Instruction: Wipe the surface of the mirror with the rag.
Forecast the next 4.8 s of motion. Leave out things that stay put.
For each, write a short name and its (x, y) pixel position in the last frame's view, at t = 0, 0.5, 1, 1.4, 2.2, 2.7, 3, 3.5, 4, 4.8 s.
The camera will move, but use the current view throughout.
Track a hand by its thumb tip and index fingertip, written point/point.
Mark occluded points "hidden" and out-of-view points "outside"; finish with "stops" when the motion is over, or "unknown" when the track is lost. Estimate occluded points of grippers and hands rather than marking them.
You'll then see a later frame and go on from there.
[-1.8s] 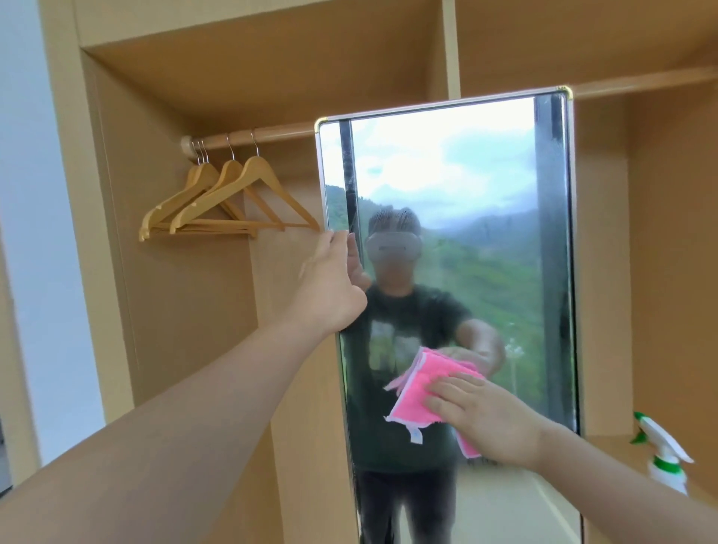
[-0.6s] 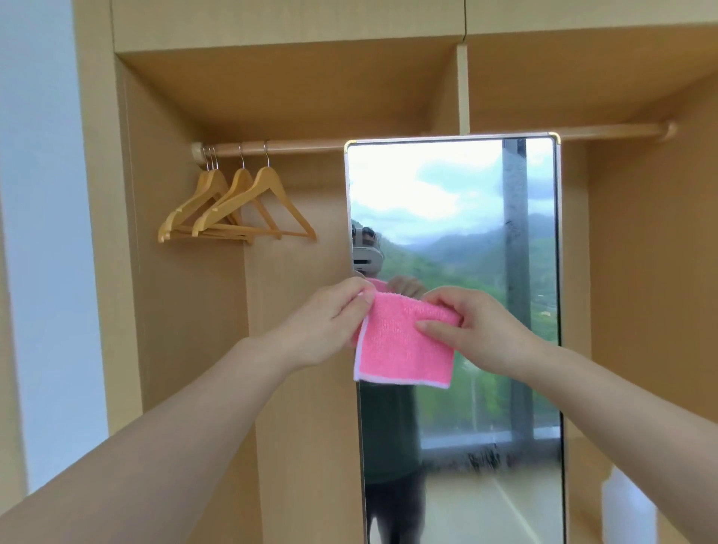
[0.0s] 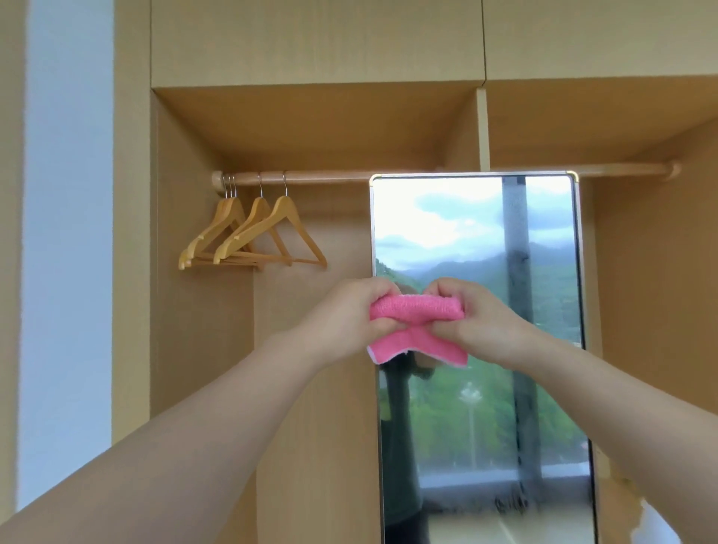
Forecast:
pink rag: (417, 328) (440, 98) (383, 193) (414, 193) (473, 176) (549, 184) (560, 187) (567, 213) (569, 259) (574, 325)
metal-framed mirror: (485, 421) (480, 353) (480, 344) (483, 348) (484, 353) (476, 371) (473, 375) (467, 383) (461, 394) (461, 394)
left hand: (405, 320)/(403, 305) (373, 251)/(371, 246) (364, 259)/(370, 268) (364, 264)/(367, 265) (365, 276)/(367, 278) (367, 275)/(366, 281) unknown
right hand: (435, 328)/(429, 317) (451, 75)/(455, 94) (373, 178)/(384, 185) (409, 181)/(418, 186) (479, 176)/(474, 175) (550, 175)/(541, 170) (571, 180)/(563, 166) (577, 203)/(580, 201) (578, 251)/(583, 238) (584, 321)/(591, 304)

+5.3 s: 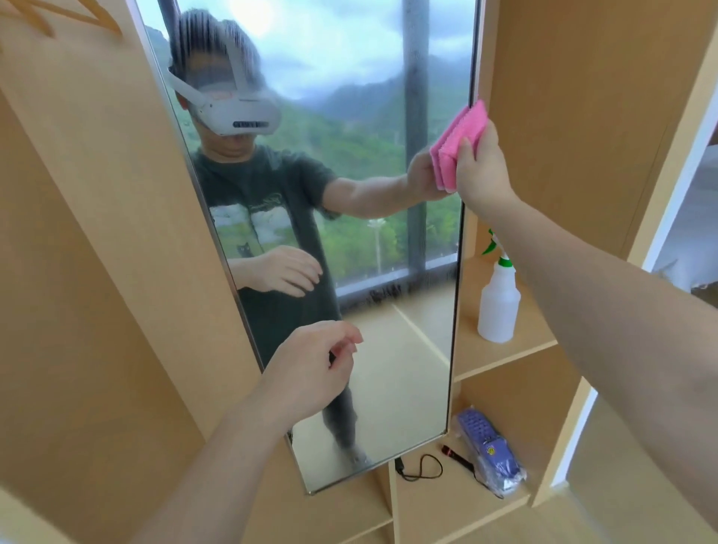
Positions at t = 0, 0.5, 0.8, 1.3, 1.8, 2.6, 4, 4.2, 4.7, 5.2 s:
pink rag: (460, 144) (456, 212) (454, 251) (452, 294) (451, 338) (452, 392) (450, 438) (439, 370) (316, 204) (144, 45)
left hand: (345, 345)/(365, 341) (354, 362)/(371, 360) (356, 378)/(372, 377) (360, 405)/(375, 402) (371, 416)/(385, 416) (371, 421)/(383, 421) (402, 407)/(413, 407) (428, 372)/(428, 360) (327, 197)/(324, 182) (118, 27)/outside
right hand: (469, 135)/(481, 113) (461, 208)/(469, 186) (459, 248)/(466, 226) (456, 292)/(461, 275) (455, 336)/(460, 317) (456, 390)/(461, 372) (457, 438)/(455, 437) (438, 377)/(440, 359) (316, 221)/(329, 169) (142, 16)/outside

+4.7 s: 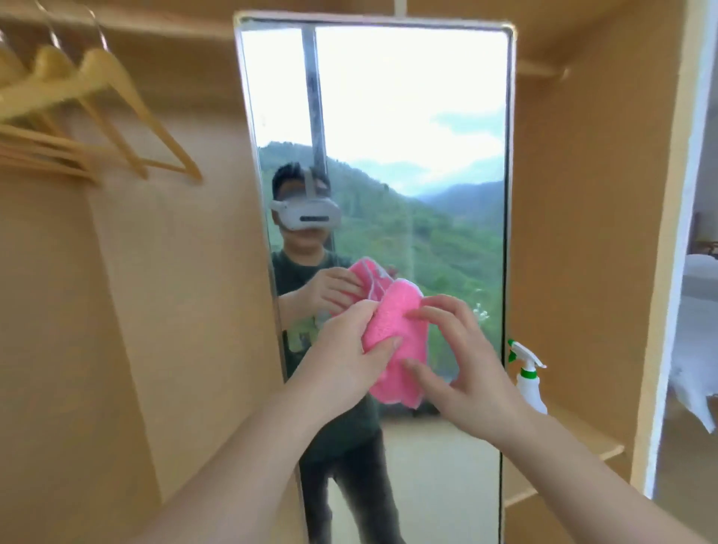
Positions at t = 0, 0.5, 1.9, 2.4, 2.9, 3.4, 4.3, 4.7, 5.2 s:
pink rag: (396, 340) (296, 234) (269, 93) (278, 177) (285, 223) (288, 268) (309, 419) (311, 444) (315, 493)
left hand: (403, 333)/(400, 320) (281, 224)/(286, 207) (259, 48)/(267, 86) (270, 143)/(272, 171) (278, 194)/(276, 212) (281, 245)/(277, 257) (304, 399)/(309, 397) (309, 428)/(309, 425) (311, 479)/(312, 475)
right hand: (402, 357)/(406, 311) (300, 219)/(298, 159) (342, 96)/(348, 117) (383, 218)/(388, 239) (418, 336)/(429, 360) (473, 371)/(467, 366) (500, 361)/(485, 323) (481, 379)/(489, 333) (460, 509)/(441, 457)

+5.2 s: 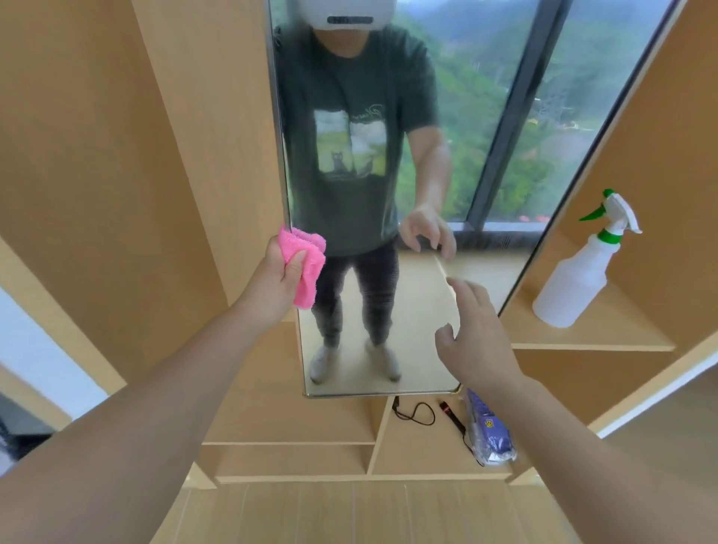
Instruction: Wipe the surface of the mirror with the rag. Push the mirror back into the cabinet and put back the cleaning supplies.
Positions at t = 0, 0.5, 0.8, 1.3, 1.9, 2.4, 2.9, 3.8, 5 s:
pink rag: (304, 264) (309, 334) (310, 365) (313, 395) (306, 418) (254, 330) (282, 94) (511, 135) (457, 3)
metal-framed mirror: (432, 140) (432, 140) (432, 140) (432, 140) (432, 140) (432, 140) (432, 140) (432, 140) (482, 77)
left hand: (301, 250)/(306, 249) (309, 352)/(314, 352) (309, 373)/(311, 379) (310, 401)/(313, 400) (303, 420)/(308, 410) (254, 334)/(256, 315) (256, 47)/(291, 61) (577, 93)/(597, 4) outside
right hand: (448, 324)/(448, 275) (408, 361)/(385, 327) (384, 383)/(358, 366) (384, 408)/(359, 392) (387, 405)/(360, 394) (342, 330)/(303, 317) (299, 166)/outside (546, 142)/(520, 138) (696, 11)/outside

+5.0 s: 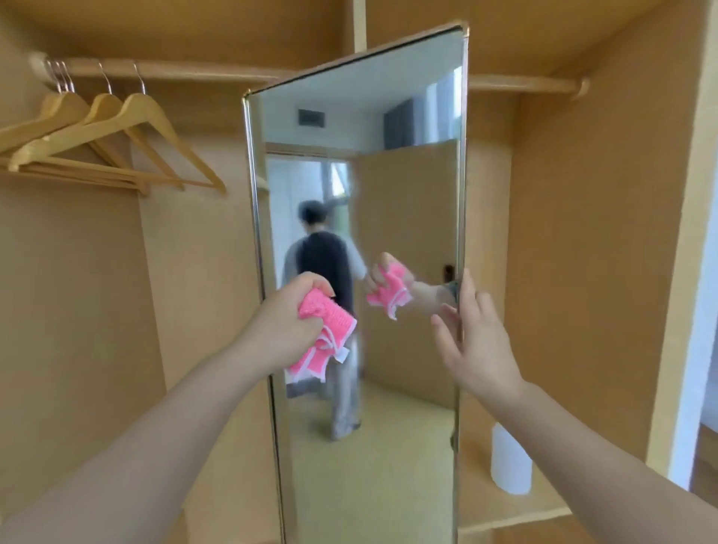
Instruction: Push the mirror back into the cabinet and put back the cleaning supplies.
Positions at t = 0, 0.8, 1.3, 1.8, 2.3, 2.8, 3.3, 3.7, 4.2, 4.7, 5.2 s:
pink rag: (323, 332) (195, 379) (202, 374) (221, 373) (242, 377) (354, 411) (463, 410) (464, 408) (453, 419) (426, 413) outside
metal-framed mirror: (365, 331) (344, 343) (337, 335) (329, 324) (325, 335) (318, 330) stops
white spray bottle with green nozzle: (512, 451) (512, 451) (512, 451) (512, 451) (512, 451) (512, 451) (512, 451) (515, 431) (514, 417) (448, 443) outside
left hand: (305, 321)/(335, 299) (179, 358)/(208, 344) (188, 359)/(213, 343) (207, 359)/(230, 345) (229, 362)/(251, 346) (345, 395)/(366, 378) (452, 401)/(469, 384) (450, 401)/(468, 388) (461, 402)/(458, 399) (464, 410)/(437, 417) (305, 536)/(284, 532)
right hand: (435, 315)/(464, 266) (319, 332)/(360, 278) (316, 319)/(351, 269) (309, 315)/(344, 263) (344, 330)/(351, 304) (490, 400)/(497, 415) (543, 395)/(548, 403) (517, 392)/(522, 389) (517, 379)/(524, 387) (443, 380)/(439, 386) (284, 508)/(289, 488)

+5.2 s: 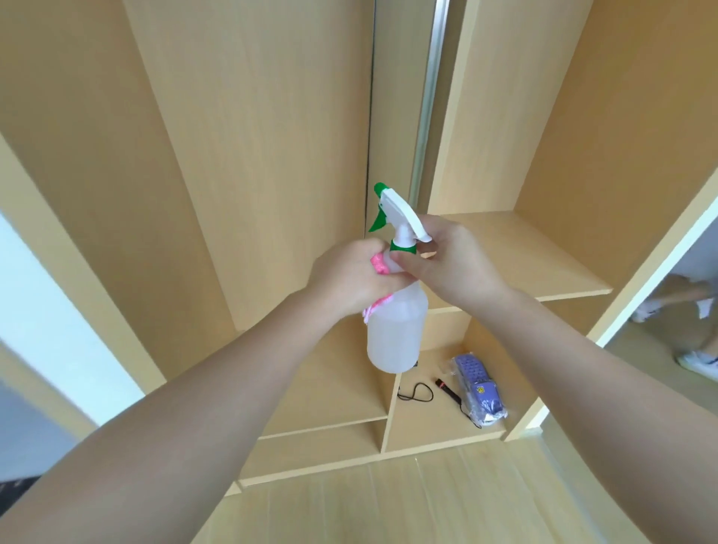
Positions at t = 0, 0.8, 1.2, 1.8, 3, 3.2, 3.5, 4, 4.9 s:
pink rag: (378, 280) (280, 410) (295, 454) (309, 461) (307, 466) (308, 465) (306, 469) (297, 483) (292, 484)
white spray bottle with green nozzle: (396, 301) (317, 416) (319, 472) (342, 457) (341, 446) (341, 439) (337, 444) stops
left hand: (415, 273)/(388, 274) (282, 408)/(282, 384) (289, 457)/(294, 431) (304, 462)/(308, 445) (303, 465)/(309, 450) (304, 463)/(309, 449) (301, 467)/(306, 452) (293, 477)/(293, 465) (293, 467)/(290, 468)
right hand: (393, 253)/(395, 240) (318, 397)/(321, 394) (327, 459)/(325, 460) (349, 444)/(348, 443) (344, 453)/(340, 431) (348, 450)/(340, 424) (343, 458)/(339, 441) (303, 475)/(298, 469) (290, 494)/(295, 479)

